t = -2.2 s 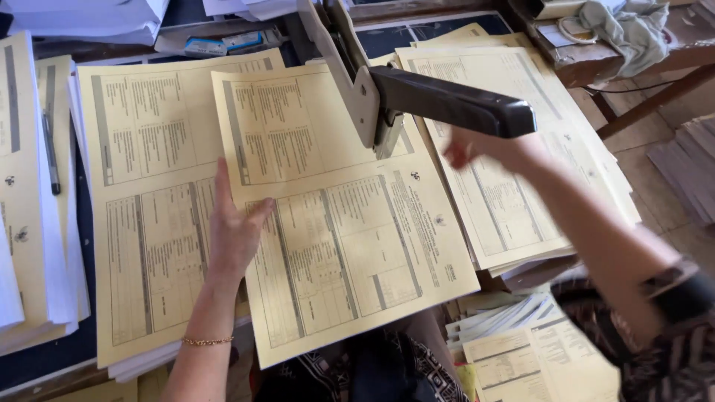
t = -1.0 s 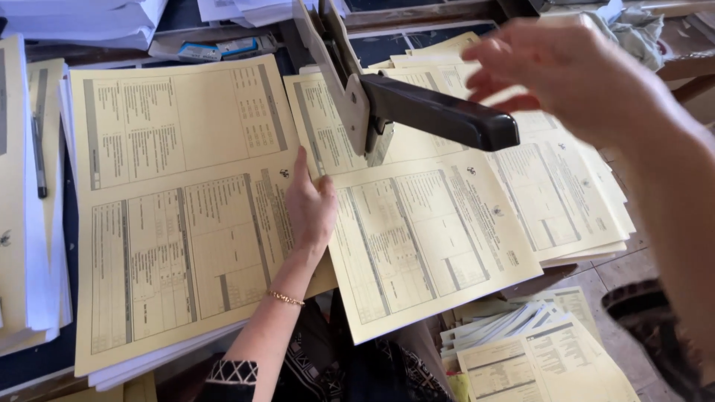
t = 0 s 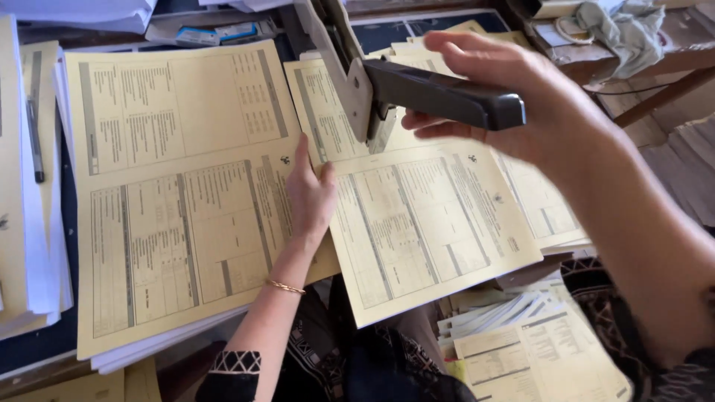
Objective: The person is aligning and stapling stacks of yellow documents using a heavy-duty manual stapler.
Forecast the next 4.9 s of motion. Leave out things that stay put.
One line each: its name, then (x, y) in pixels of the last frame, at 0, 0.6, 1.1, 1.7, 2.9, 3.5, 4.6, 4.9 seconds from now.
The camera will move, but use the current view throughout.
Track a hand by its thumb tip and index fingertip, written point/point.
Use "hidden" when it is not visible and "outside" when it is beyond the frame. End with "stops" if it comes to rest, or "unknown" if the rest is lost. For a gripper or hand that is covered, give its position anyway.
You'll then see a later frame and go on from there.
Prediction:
yellow printed document set: (402, 165) (429, 175) (504, 149) stops
yellow printed document set: (192, 170) (192, 170) (192, 170) (178, 176) (215, 203) (89, 154) (99, 140) (93, 123)
left hand: (329, 166)/(304, 132) (281, 291)/(267, 240) (324, 193)/(295, 171) (303, 190)/(287, 174) (263, 239)/(234, 177) outside outside outside
right hand: (445, 66)/(420, 60) (489, 286)/(475, 301) (553, 253)/(546, 275) (302, 206)/(298, 208) (301, 183)/(305, 172) (303, 93)/(305, 25) (311, 113)/(299, 86) (315, 149)/(312, 129)

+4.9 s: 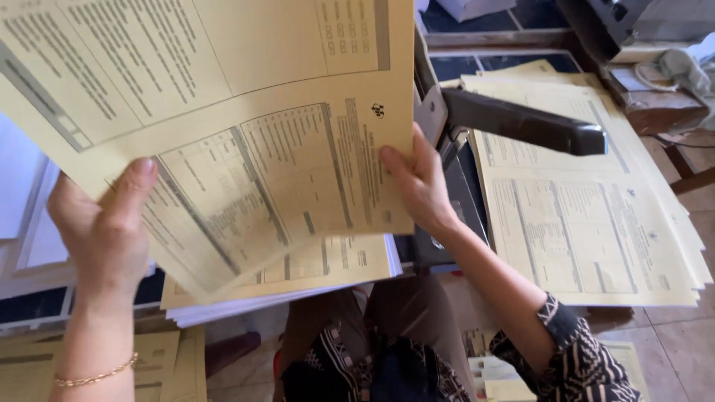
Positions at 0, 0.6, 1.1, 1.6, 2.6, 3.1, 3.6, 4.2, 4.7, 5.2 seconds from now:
yellow printed document set: (235, 109) (386, 204) (392, 194) (390, 189) (392, 190) (386, 192) (392, 195) (396, 193) (394, 188) (424, 200)
heavy-duty stapler's black lever handle: (525, 123) (525, 123) (525, 123) (525, 123) (525, 123) (525, 123) (525, 123) (484, 152) (494, 145) (510, 126)
left hand: (152, 162)/(123, 121) (318, 206)/(304, 193) (335, 195)/(297, 153) (334, 195)/(299, 150) (339, 192)/(305, 147) (320, 191)/(305, 154) (318, 201)/(326, 181) (320, 199)/(321, 173) (322, 195)/(295, 155) (352, 198)/(320, 155)
right hand: (385, 156)/(384, 139) (480, 234)/(486, 200) (481, 216)/(484, 199) (486, 215)/(487, 205) (490, 219)/(490, 208) (463, 270)/(475, 230) (521, 253)/(512, 230) (465, 177)/(471, 108) (472, 156)/(464, 111) (510, 224)/(515, 224)

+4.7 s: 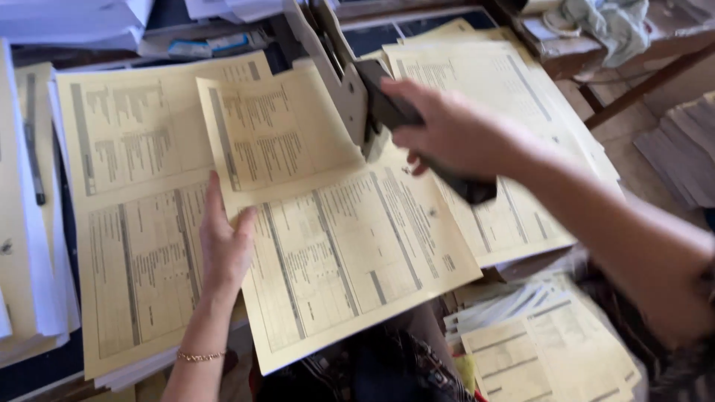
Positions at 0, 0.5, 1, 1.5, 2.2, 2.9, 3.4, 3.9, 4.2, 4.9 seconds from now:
yellow printed document set: (333, 185) (366, 193) (406, 174) (403, 173) (406, 179) (397, 169) (416, 192) (503, 151) (485, 140) (485, 140)
yellow printed document set: (168, 190) (168, 190) (168, 190) (168, 190) (168, 190) (168, 190) (168, 190) (206, 190) stops
heavy-duty stapler's black lever handle: (419, 128) (433, 104) (433, 104) (433, 104) (406, 143) (443, 103) stops
left hand: (254, 211)/(214, 173) (286, 210)/(241, 168) (345, 186)/(313, 154) (332, 188)/(318, 159) (330, 189)/(306, 155) (332, 188)/(307, 157) (315, 304)/(305, 246) (299, 294)/(299, 254) (302, 295)/(300, 254) (304, 298)/(299, 251)
right hand: (400, 144)/(384, 96) (454, 198)/(459, 197) (495, 179)/(498, 167) (424, 50)/(414, 34) (400, 169)/(382, 118) (445, 322)/(433, 334) (516, 305)/(508, 315) (570, 241)/(573, 257) (460, 282)/(451, 298) (337, 257)/(330, 231)

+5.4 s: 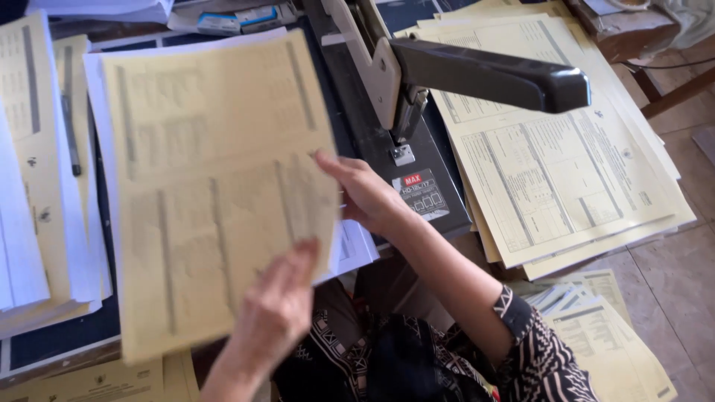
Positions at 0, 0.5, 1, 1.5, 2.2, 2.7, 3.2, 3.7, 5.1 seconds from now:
yellow printed document set: (221, 173) (245, 153) (233, 133) (209, 151) (193, 155) (204, 154) stops
left hand: (306, 280)/(313, 244) (285, 295)/(272, 255) (246, 245)/(255, 233) (247, 281)/(240, 246) (271, 228)/(278, 224) (288, 220)/(299, 219) (304, 220)/(312, 216) (309, 222)/(312, 217) (330, 235)/(310, 213)
right hand: (323, 162)/(308, 177) (327, 149)/(309, 151) (356, 211)/(346, 187) (322, 210)/(308, 184) (273, 232)/(266, 190) (291, 229)/(293, 196) (304, 223)/(314, 202) (309, 216)/(308, 204) (307, 218)/(308, 201)

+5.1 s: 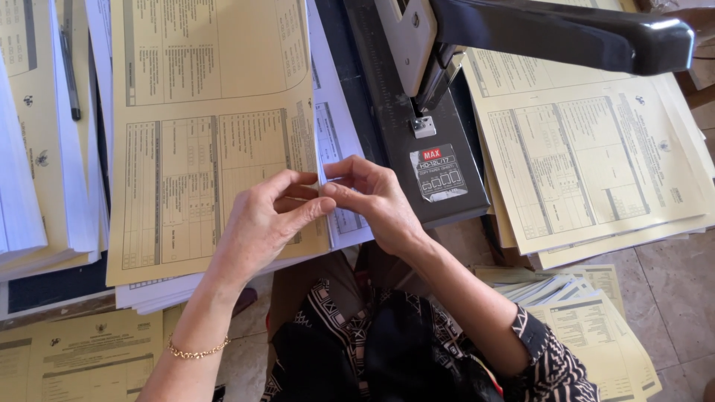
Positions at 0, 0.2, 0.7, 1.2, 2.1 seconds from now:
left hand: (343, 206)/(322, 181) (342, 205)/(322, 181) (344, 204)/(326, 183) (328, 199)/(323, 182) (327, 196)/(322, 193)
right hand: (318, 186)/(320, 168) (323, 185)/(322, 170) (322, 185)/(322, 175) (347, 189)/(338, 155) (334, 187)/(331, 167)

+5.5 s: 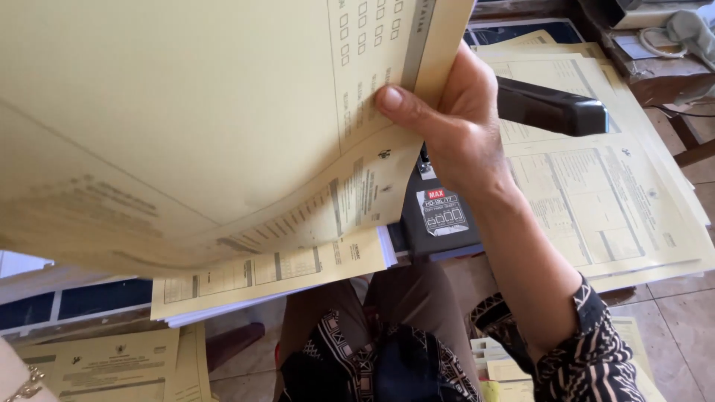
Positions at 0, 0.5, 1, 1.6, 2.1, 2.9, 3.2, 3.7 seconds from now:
yellow printed document set: (240, 207) (232, 183) (229, 153) (292, 207) (344, 222) (165, 118) (182, 116) (369, 202)
right hand: (385, 97)/(393, 46) (392, 117)/(385, 68) (371, 166)/(373, 161) (385, 209)/(387, 170) (436, 248)/(437, 227) (341, 98)/(339, 49) (349, 151)/(347, 132) (467, 241)/(472, 199)

